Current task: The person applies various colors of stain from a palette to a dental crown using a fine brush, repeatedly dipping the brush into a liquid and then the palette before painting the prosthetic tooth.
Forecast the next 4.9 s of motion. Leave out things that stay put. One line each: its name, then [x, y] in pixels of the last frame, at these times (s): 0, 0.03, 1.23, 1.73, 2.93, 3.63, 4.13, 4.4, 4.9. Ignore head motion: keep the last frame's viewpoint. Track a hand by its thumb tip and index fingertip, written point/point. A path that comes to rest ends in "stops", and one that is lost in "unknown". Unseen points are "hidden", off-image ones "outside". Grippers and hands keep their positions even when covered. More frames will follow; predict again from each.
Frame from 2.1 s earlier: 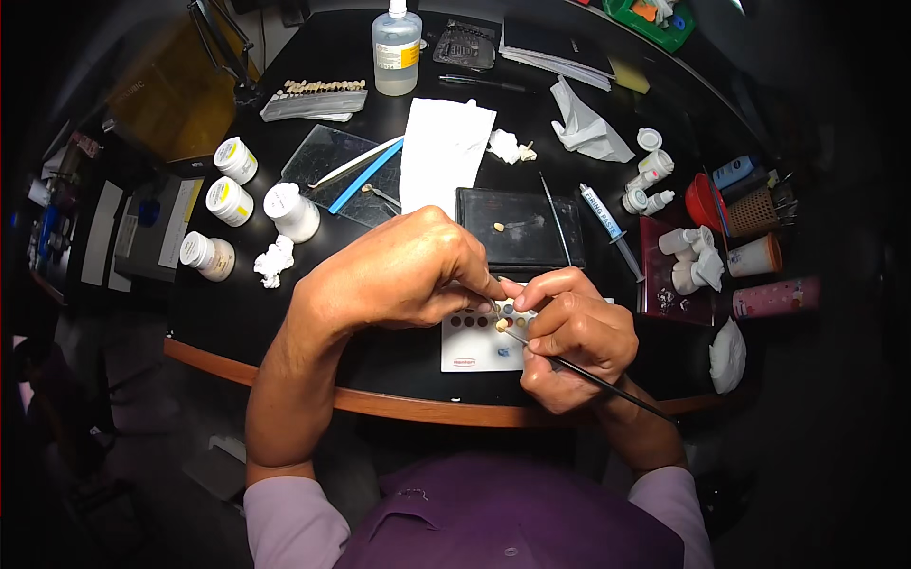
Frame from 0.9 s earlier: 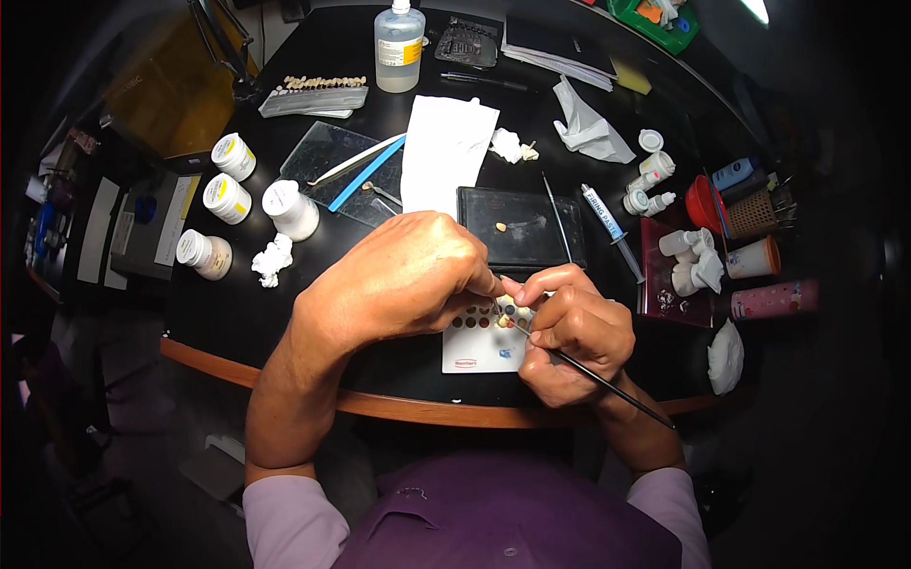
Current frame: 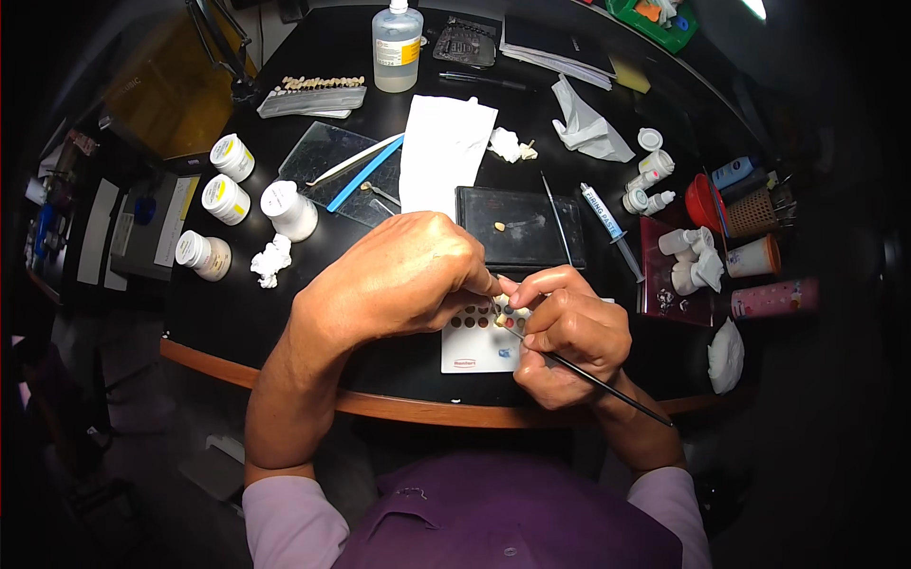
fine black-handled brush: [587, 376] [587, 376] [594, 373] [591, 378] [601, 337] [550, 279] [550, 280] [550, 278] [598, 301]
metal locking tweezers: [492, 302] [493, 302] [494, 302] [493, 301] [463, 240] [458, 192] [459, 195] [456, 196] [490, 239]
ivory dental crown: [501, 320] [501, 320] [504, 322] [501, 320] [479, 259] [481, 204] [480, 208] [479, 209] [505, 258]
left hand: [458, 294]/[481, 282] [457, 294]/[481, 282] [467, 298]/[487, 284] [471, 300]/[492, 286] [449, 246]/[468, 229] [440, 193]/[450, 177] [440, 198]/[449, 182] [439, 199]/[449, 180] [464, 234]/[486, 221]
right hand: [527, 340]/[544, 345] [526, 339]/[544, 344] [532, 337]/[549, 342] [528, 342]/[547, 347] [537, 303]/[548, 299] [480, 298]/[490, 292] [480, 297]/[488, 292] [481, 295]/[488, 290] [565, 291]/[563, 279]

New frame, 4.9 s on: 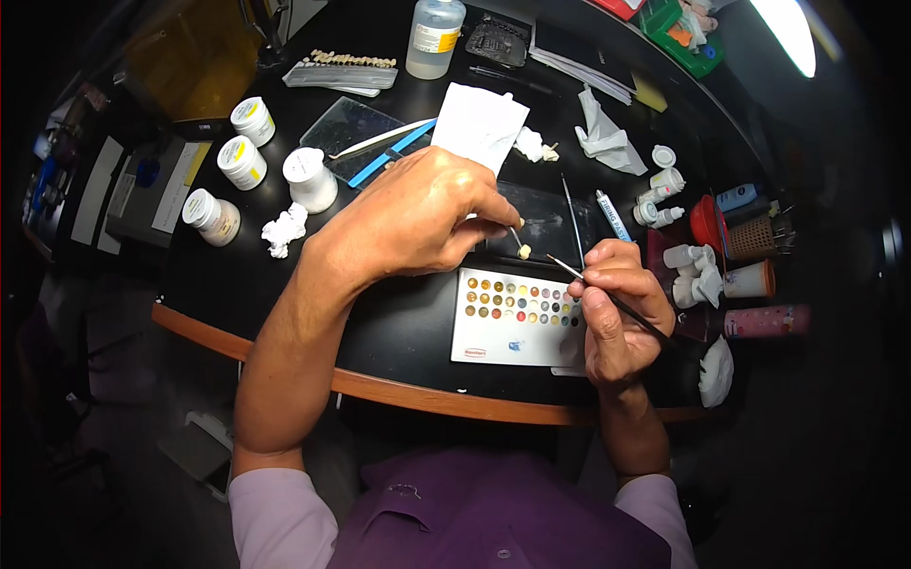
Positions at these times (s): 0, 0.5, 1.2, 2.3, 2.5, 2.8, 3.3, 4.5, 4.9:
fine black-handled brush: [615, 300] [626, 352] [616, 361] [617, 364] [617, 363] [617, 362] [614, 363] stops
metal locking tweezers: [512, 232] [528, 281] [526, 285] stops
ivory dental crown: [525, 252] [533, 302] [530, 306] [528, 309] stops
left hand: [488, 224]/[511, 214] [500, 270]/[532, 272] [500, 273]/[531, 277] [495, 274]/[531, 280] [493, 274]/[533, 280] [495, 275]/[531, 280] stops
right hand: [584, 288]/[584, 277] [569, 322]/[586, 323] [559, 323]/[577, 328] stops

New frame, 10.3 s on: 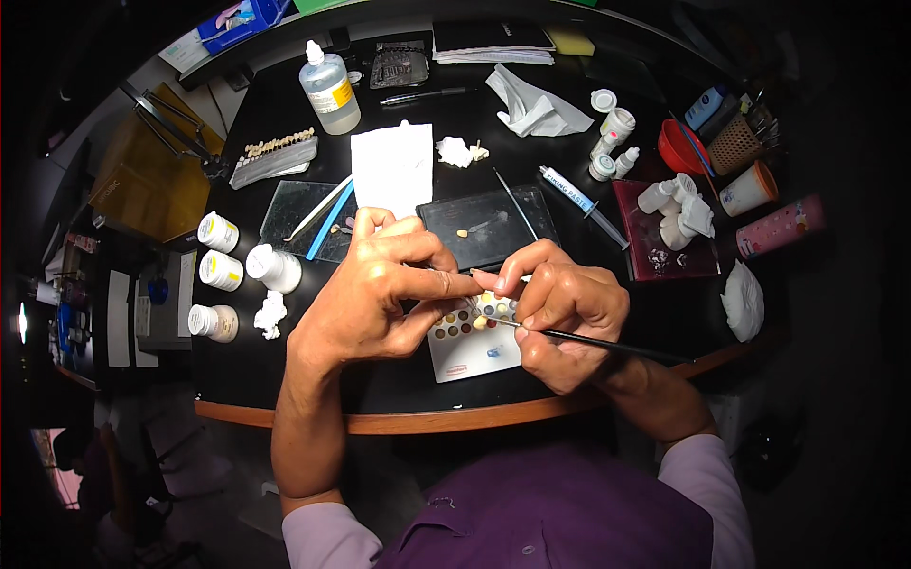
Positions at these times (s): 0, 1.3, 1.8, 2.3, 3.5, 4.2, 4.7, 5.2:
fine black-handled brush: [587, 340] [587, 359] [585, 359] [580, 360] [564, 237] [567, 222] [559, 206] [556, 204]
metal locking tweezers: [468, 302] [473, 300] [472, 298] [474, 297] [383, 210] [400, 215] [378, 215] [374, 214]
ivory dental crown: [480, 323] [485, 318] [487, 314] [488, 315] [410, 204] [425, 209] [404, 205] [401, 205]
left hand: [439, 305]/[478, 290] [453, 309]/[475, 286] [454, 308]/[476, 285] [464, 302]/[484, 286] [392, 216]/[381, 206] [409, 231]/[394, 224] [392, 222]/[374, 220] [382, 224]/[370, 219]
right hand: [517, 329]/[540, 329] [519, 337]/[538, 340] [521, 334]/[537, 336] [522, 334]/[539, 336] [523, 221]/[546, 212] [538, 207]/[558, 198] [536, 180]/[536, 177] [526, 192]/[525, 187]

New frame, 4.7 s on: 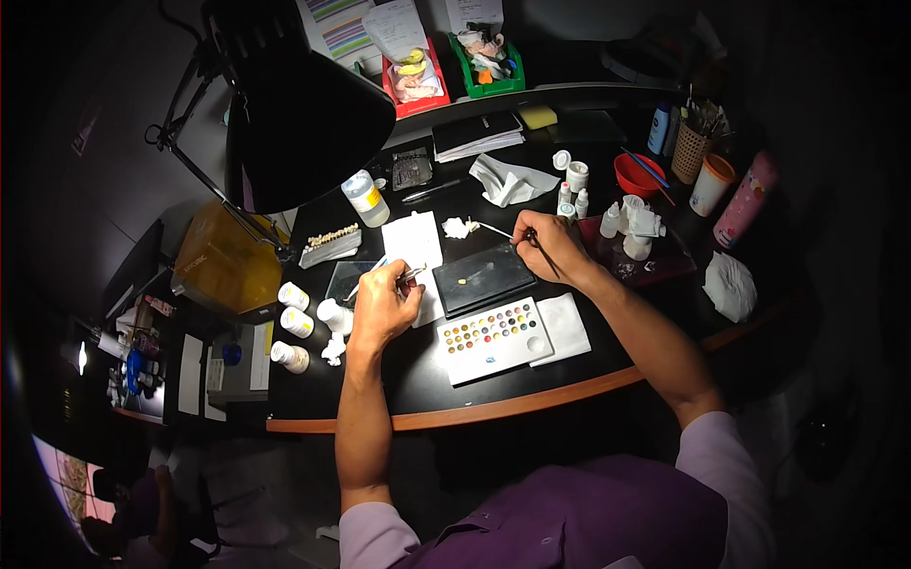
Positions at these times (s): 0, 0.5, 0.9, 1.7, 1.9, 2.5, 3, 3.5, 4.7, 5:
fine black-handled brush: [542, 252] [539, 250] [534, 265] [527, 264] [528, 264] [530, 264] [534, 271] [528, 270] [547, 292] [548, 294]
metal locking tweezers: [408, 276] [406, 276] [381, 258] [397, 217] [398, 215] [402, 213] [421, 203] [427, 203] [434, 264] [444, 271]
ivory dental crown: [426, 267] [424, 268] [390, 246] [403, 201] [404, 200] [408, 196] [425, 186] [433, 186] [447, 259] [461, 271]
folded white paper towel: [416, 253] [416, 253] [416, 253] [420, 267] [421, 268] [424, 262] [445, 239] [451, 235] stops
left hand: [419, 280]/[406, 280] [412, 282]/[403, 280] [397, 261]/[382, 265] [416, 233]/[387, 234] [420, 232]/[394, 234] [427, 222]/[398, 228] [453, 218]/[430, 218] [459, 218]/[420, 217] [430, 264]/[426, 268] [434, 278]/[437, 267]
right hand: [520, 236]/[520, 233] [514, 246]/[514, 243] [501, 283]/[509, 246] [509, 295]/[507, 250] [511, 296]/[507, 251] [511, 289]/[509, 250] [512, 296]/[509, 258] [508, 296]/[504, 257] [523, 266]/[529, 263] [523, 266]/[527, 263]

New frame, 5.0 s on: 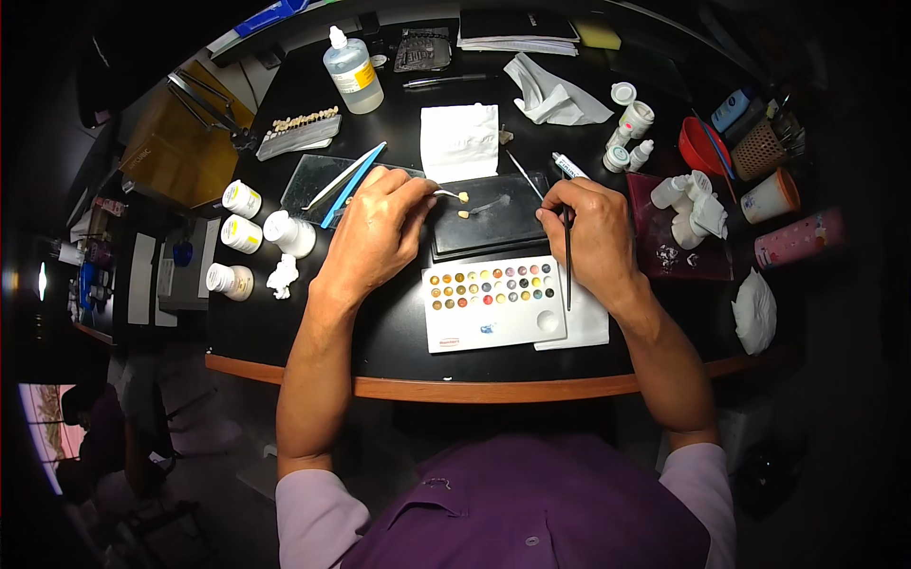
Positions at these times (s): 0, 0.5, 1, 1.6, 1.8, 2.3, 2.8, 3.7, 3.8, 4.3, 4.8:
fine black-handled brush: [568, 253] [565, 256] [562, 255] [562, 253] [561, 254] [560, 249] [542, 258] [553, 211] [556, 211] [560, 216] [562, 223]
metal locking tweezers: [440, 192] [443, 197] [458, 213] [460, 215] [461, 215] [457, 215] [442, 208] [439, 174] [441, 172] [443, 175] [447, 178]
ivory dental crown: [463, 196] [463, 204] [480, 226] [482, 231] [483, 231] [481, 232] [466, 219] [466, 184] stops
left hand: [425, 200]/[431, 185] [427, 201]/[441, 187] [449, 218]/[456, 200] [444, 219]/[455, 204] [443, 219]/[454, 204] [442, 216]/[452, 202] [448, 203]/[456, 196] [434, 172]/[433, 169] stops
right hand: [545, 209]/[552, 206] [540, 209]/[548, 207] [541, 208]/[549, 205] [540, 207]/[550, 206] [541, 207]/[549, 206] [537, 199]/[549, 197] [494, 214]/[497, 203] [501, 191]/[502, 181] [500, 192]/[501, 184] [504, 194]/[503, 187] [505, 201]/[504, 192]

